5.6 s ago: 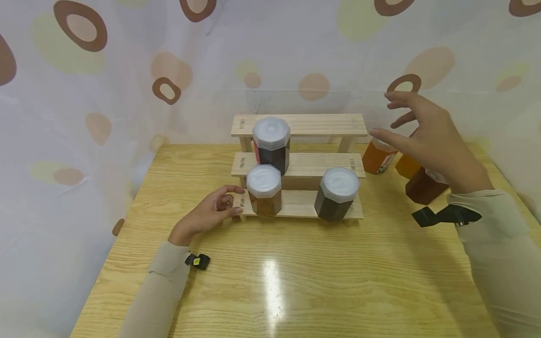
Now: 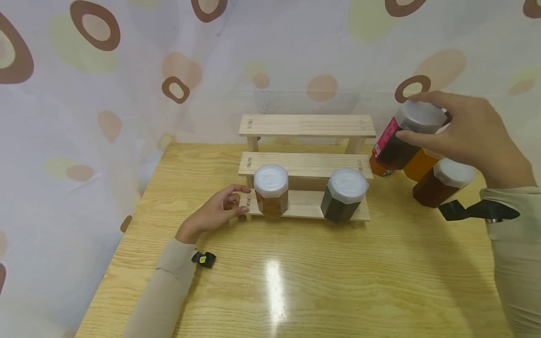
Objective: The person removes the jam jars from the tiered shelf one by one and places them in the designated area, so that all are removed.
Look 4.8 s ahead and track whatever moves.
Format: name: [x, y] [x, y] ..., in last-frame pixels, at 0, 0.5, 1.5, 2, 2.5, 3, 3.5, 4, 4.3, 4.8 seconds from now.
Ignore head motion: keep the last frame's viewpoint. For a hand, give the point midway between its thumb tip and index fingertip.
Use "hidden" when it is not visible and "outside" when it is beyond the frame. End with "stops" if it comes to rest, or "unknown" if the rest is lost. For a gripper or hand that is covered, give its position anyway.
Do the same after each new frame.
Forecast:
dark jam jar with pink label: [407, 134] [408, 149] [396, 172] stops
right hand: [407, 119] [407, 135] [393, 163] [392, 166] [391, 167] [390, 167] [399, 159] [393, 158] [382, 167] [359, 184]

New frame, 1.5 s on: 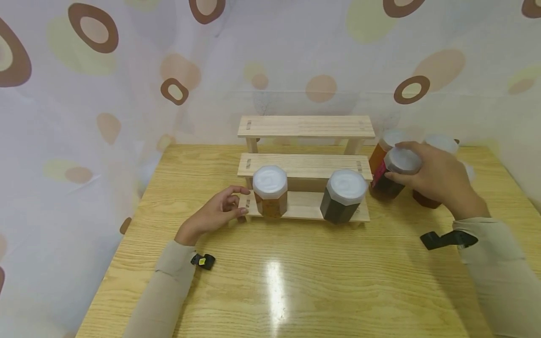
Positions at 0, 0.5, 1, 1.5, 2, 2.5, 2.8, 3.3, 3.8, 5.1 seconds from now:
dark green jam jar: [343, 196] [343, 196] [343, 196] [343, 196] [343, 196] [343, 196] [343, 196] [343, 196] [343, 196] [361, 192]
right hand: [393, 163] [392, 166] [390, 167] [390, 167] [399, 159] [393, 159] [382, 168] [359, 185] [345, 191] [364, 185]

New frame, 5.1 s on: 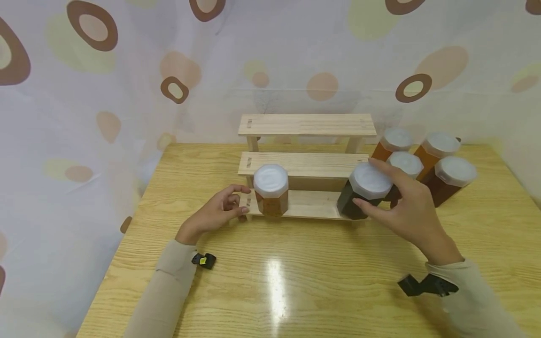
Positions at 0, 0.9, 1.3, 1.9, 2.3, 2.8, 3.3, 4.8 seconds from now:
dark green jam jar: [363, 191] [410, 191] [435, 191] [449, 202] [448, 205] [451, 208] stops
right hand: [366, 184] [414, 183] [437, 183] [451, 191] [451, 195] [454, 199] [457, 199] [468, 185]

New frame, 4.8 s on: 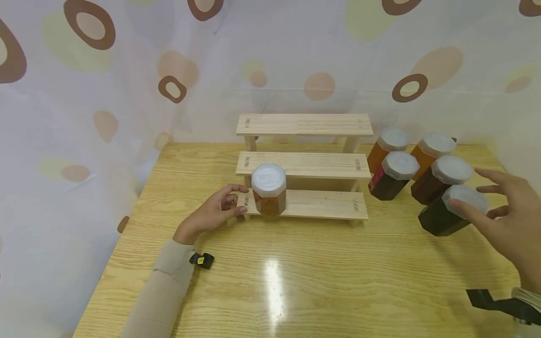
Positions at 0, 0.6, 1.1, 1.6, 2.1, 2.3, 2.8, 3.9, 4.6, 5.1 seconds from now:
amber jam jar: [269, 190] [269, 190] [269, 190] [269, 190] [269, 190] [269, 190] [269, 190] [270, 190] [297, 189] [321, 186]
right hand: [463, 184] [419, 184] [387, 184] [354, 184] [322, 182] [313, 179] [286, 182] [270, 182] [296, 179] [320, 175]

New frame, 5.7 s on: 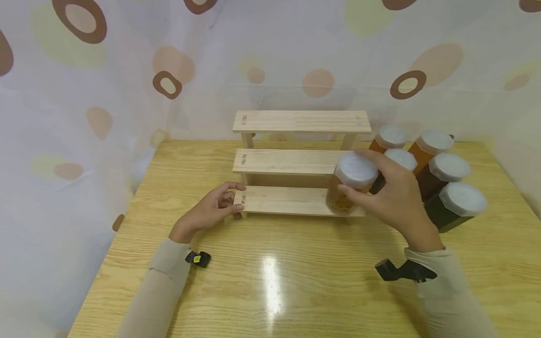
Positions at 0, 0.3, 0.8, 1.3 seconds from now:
amber jam jar: [351, 183] [367, 183] [391, 184] [401, 196]
right hand: [352, 172] [368, 171] [392, 175] [402, 185]

